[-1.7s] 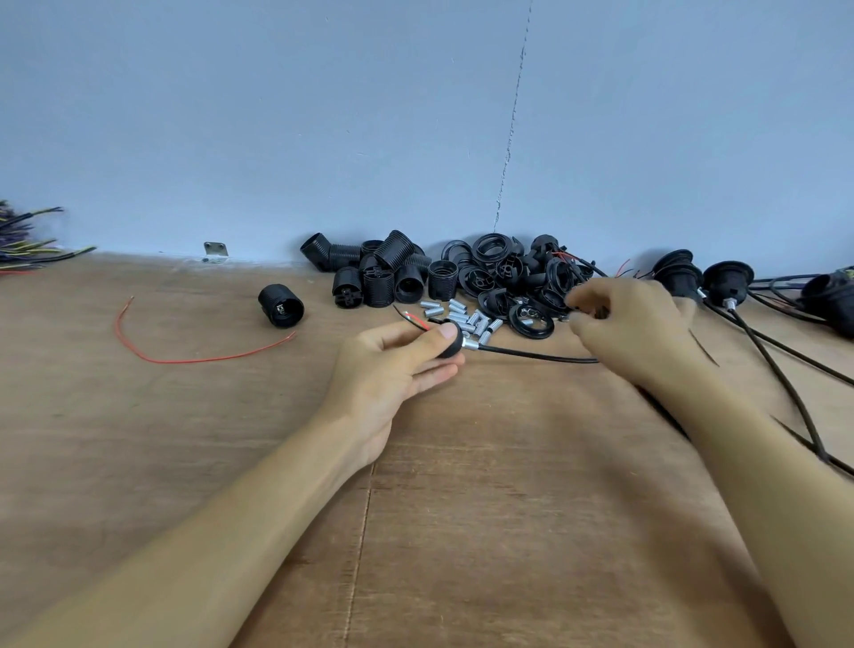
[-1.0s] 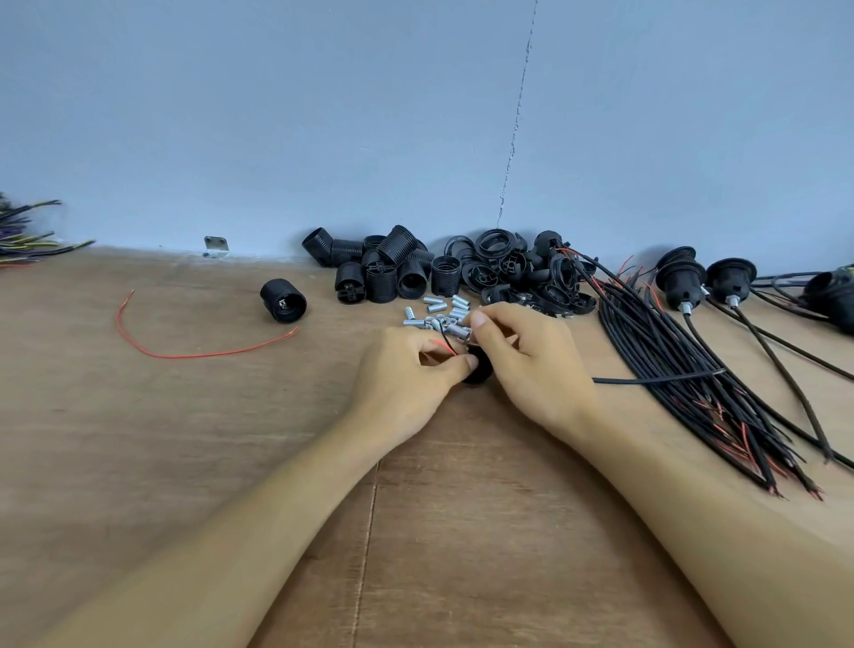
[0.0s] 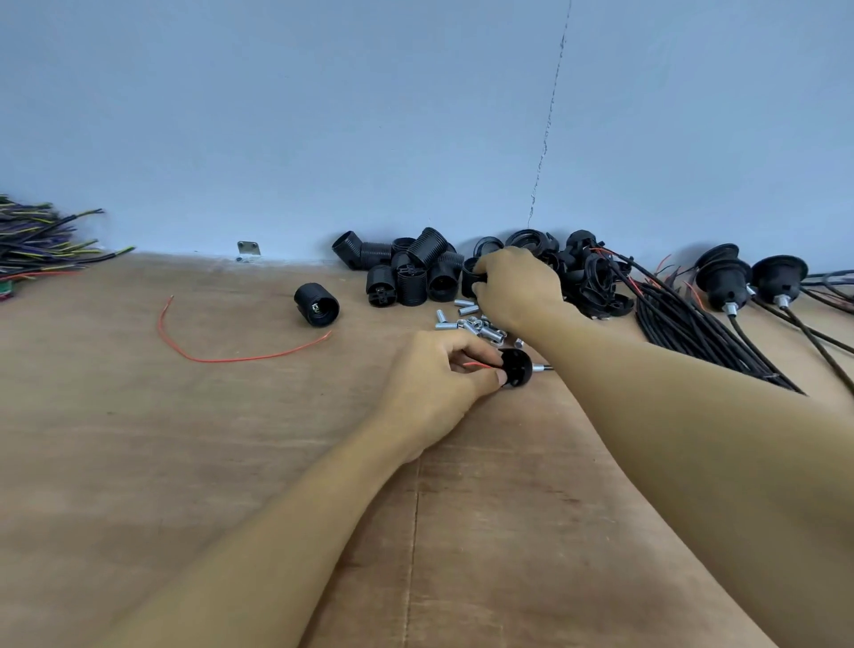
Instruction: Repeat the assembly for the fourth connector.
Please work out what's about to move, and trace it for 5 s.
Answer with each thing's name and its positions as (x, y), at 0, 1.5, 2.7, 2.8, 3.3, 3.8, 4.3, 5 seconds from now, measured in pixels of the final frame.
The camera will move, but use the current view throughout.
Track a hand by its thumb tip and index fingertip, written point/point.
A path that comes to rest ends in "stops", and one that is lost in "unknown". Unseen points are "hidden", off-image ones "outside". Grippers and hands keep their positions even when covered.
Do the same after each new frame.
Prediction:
black threaded socket body: (472, 277) (437, 315) (471, 345) (471, 347) (466, 345) (468, 345) (469, 352) (470, 359)
black socket cap with metal stem: (515, 367) (519, 358) (557, 383) (558, 385) (560, 388) (564, 388) (559, 391) (561, 367)
black two-wire cable: (547, 367) (646, 370) (666, 346) (664, 346) (662, 345) (662, 343) (656, 348) (654, 353)
left hand: (501, 376)/(504, 364) (454, 340)/(447, 291) (517, 359)/(464, 324) (514, 359)/(462, 324) (506, 357)/(461, 326) (506, 358)/(469, 330) (503, 362)/(471, 336) (520, 375)/(476, 344)
right hand: (479, 279)/(477, 269) (481, 363)/(473, 354) (506, 349)/(504, 365) (508, 350)/(505, 367) (506, 352)/(504, 370) (504, 348)/(506, 374) stops

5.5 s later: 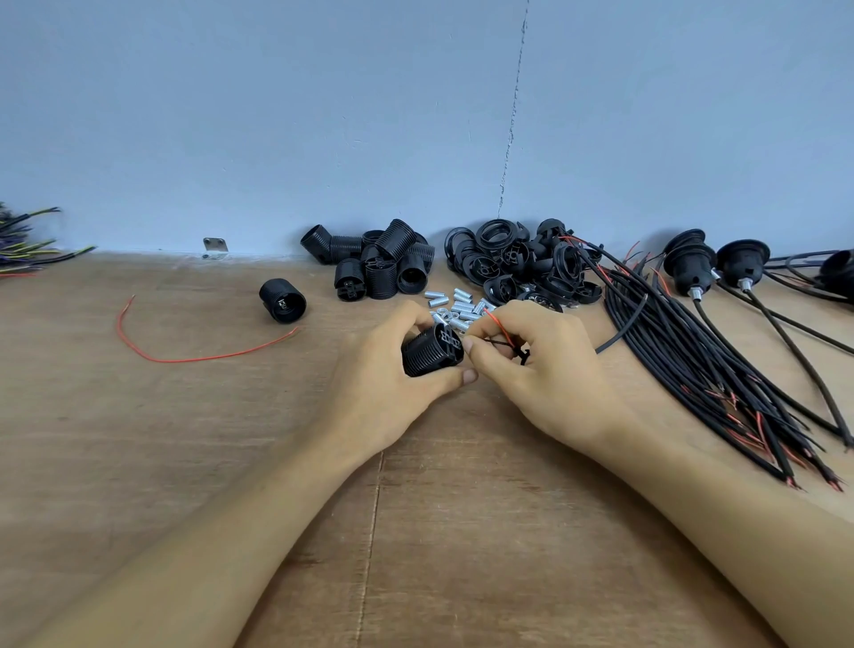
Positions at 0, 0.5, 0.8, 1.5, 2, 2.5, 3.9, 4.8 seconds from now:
left hand: (479, 372)/(442, 338) (450, 370)/(444, 316) (457, 368)/(449, 321) (448, 366)/(449, 321) (456, 370)/(463, 332) (446, 361)/(452, 318) (459, 367)/(463, 323) (441, 362)/(443, 317)
right hand: (470, 340)/(476, 361) (474, 335)/(475, 342) (475, 337)/(482, 350) (475, 340)/(476, 350) (476, 343)/(484, 358) (478, 338)/(478, 347) (477, 339)/(483, 354) (470, 328)/(459, 327)

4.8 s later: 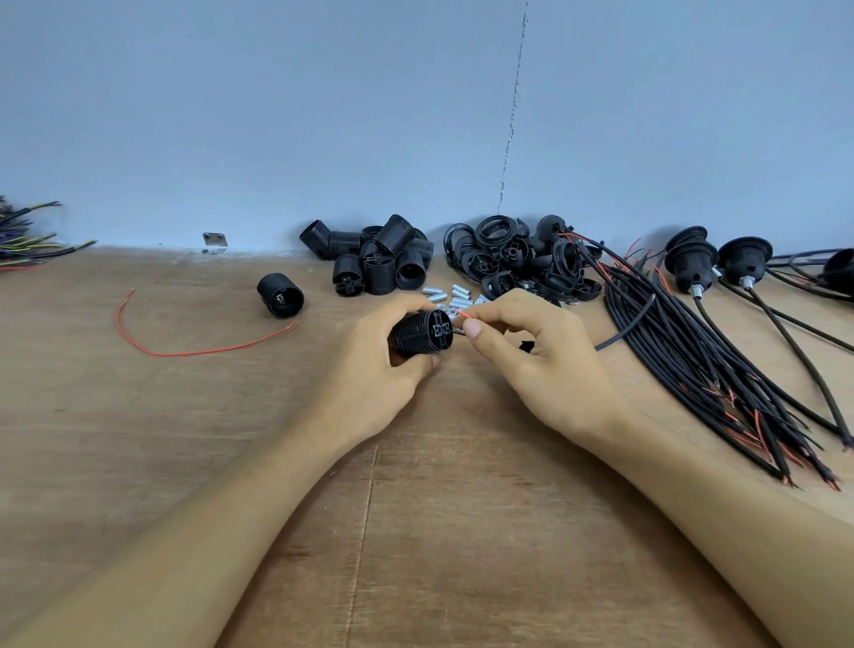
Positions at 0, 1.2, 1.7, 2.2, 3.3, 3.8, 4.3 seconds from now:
left hand: (438, 357)/(440, 312) (438, 361)/(446, 314) (427, 358)/(442, 310) (431, 362)/(441, 312) (452, 365)/(450, 324) (446, 369)/(453, 327) (449, 366)/(445, 321)
right hand: (467, 323)/(455, 322) (463, 345)/(465, 348) (465, 345)/(467, 349) (465, 345)/(469, 350) (465, 345)/(467, 348) (470, 349)/(471, 350) (468, 342)/(469, 345)

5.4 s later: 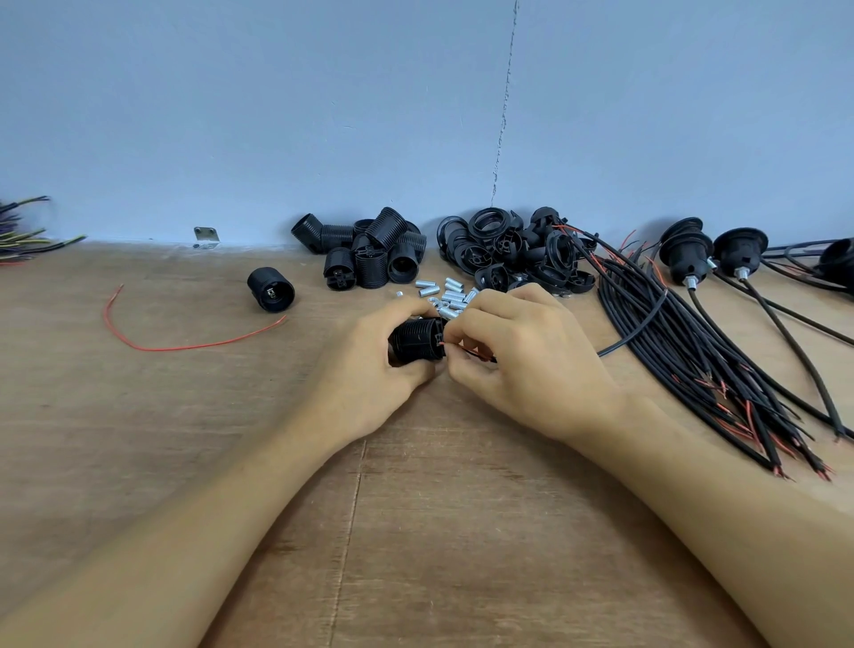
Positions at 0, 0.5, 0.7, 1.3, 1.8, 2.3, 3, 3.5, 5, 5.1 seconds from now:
left hand: (438, 364)/(443, 315) (444, 362)/(441, 328) (443, 362)/(441, 333) (444, 366)/(449, 324) (449, 355)/(443, 311) (439, 360)/(444, 320) (446, 367)/(443, 340) (448, 359)/(448, 320) (446, 360)/(444, 319) (445, 360)/(441, 315)

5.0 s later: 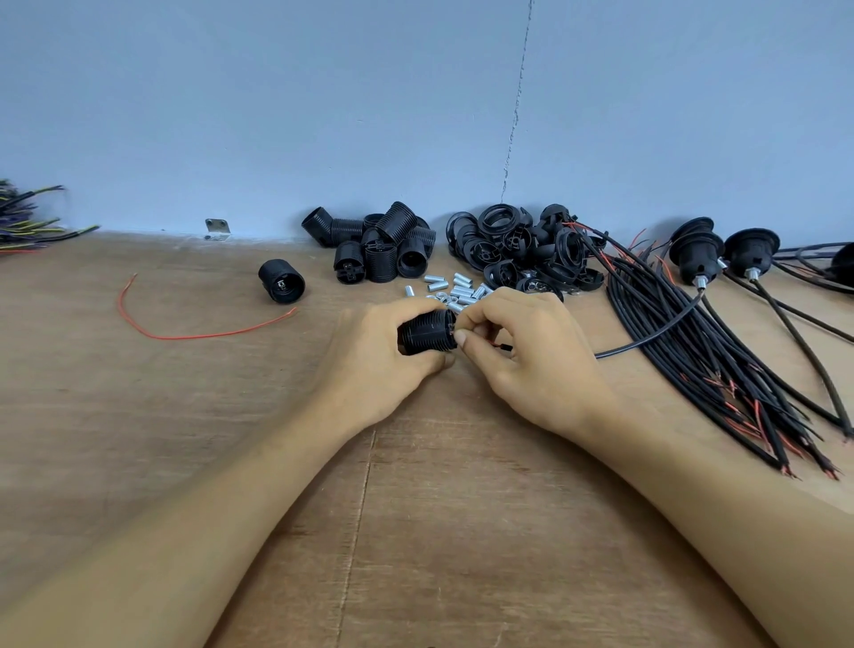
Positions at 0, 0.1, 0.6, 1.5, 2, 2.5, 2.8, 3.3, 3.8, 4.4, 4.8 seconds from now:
black threaded socket body: (427, 333) (426, 332) (415, 326) (433, 313) (449, 324) stops
black socket cap with metal stem: hidden hidden (533, 341) (489, 328) (493, 331) (496, 329) (495, 324) (491, 333) stops
black two-wire cable: (614, 351) (616, 350) (668, 318) (659, 330) (663, 330) (665, 327) (671, 322) (671, 323) (670, 320) (669, 324) (663, 326)
left hand: (455, 353)/(454, 313) (454, 353)/(451, 309) (443, 340)/(433, 300) (452, 342)/(441, 286) (461, 339)/(454, 294) (451, 313)/(455, 307) (450, 318)/(455, 306) (443, 320)/(453, 312) (446, 307)/(450, 317) (445, 306)/(447, 308) (445, 310)/(451, 310)
right hand: (462, 335)/(464, 340) (458, 335)/(458, 335) (511, 373)/(502, 323) (489, 299)/(480, 336) (483, 287)/(482, 325) (486, 299)/(488, 326) (488, 341)/(484, 326) (488, 332)/(483, 337) (486, 363)/(485, 320) (489, 367)/(486, 318) (488, 370)/(490, 316)

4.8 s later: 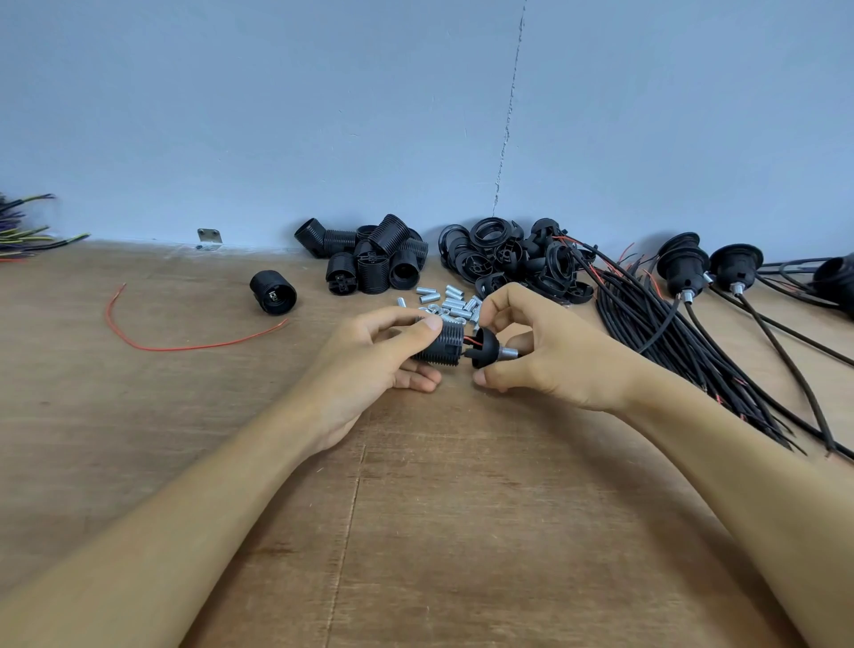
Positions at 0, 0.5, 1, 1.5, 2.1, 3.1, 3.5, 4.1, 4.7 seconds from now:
black threaded socket body: (440, 342) (440, 344) (437, 344) (442, 346) (441, 343) (454, 326) (459, 351) (452, 357) (459, 332)
black two-wire cable: (650, 342) (646, 343) (642, 349) (637, 349) (638, 351) (536, 374) (645, 351) (622, 358) (623, 351)
black plastic shade ring: hidden hidden hidden hidden hidden (529, 308) (484, 279) (402, 316) (432, 331)
left hand: (436, 324)/(442, 324) (436, 324)/(440, 325) (435, 330)/(441, 322) (438, 334)/(445, 322) (436, 328)/(440, 318) (463, 319)/(455, 291) (461, 335)/(459, 319) (396, 294)/(411, 315) (436, 328)/(430, 302)
right hand: (479, 384)/(480, 330) (470, 368)/(469, 327) (471, 354)/(467, 333) (469, 355)/(465, 332) (465, 345)/(459, 321) (535, 326)/(529, 310) (495, 306)/(490, 295) (451, 372)/(453, 332) (464, 352)/(459, 304)

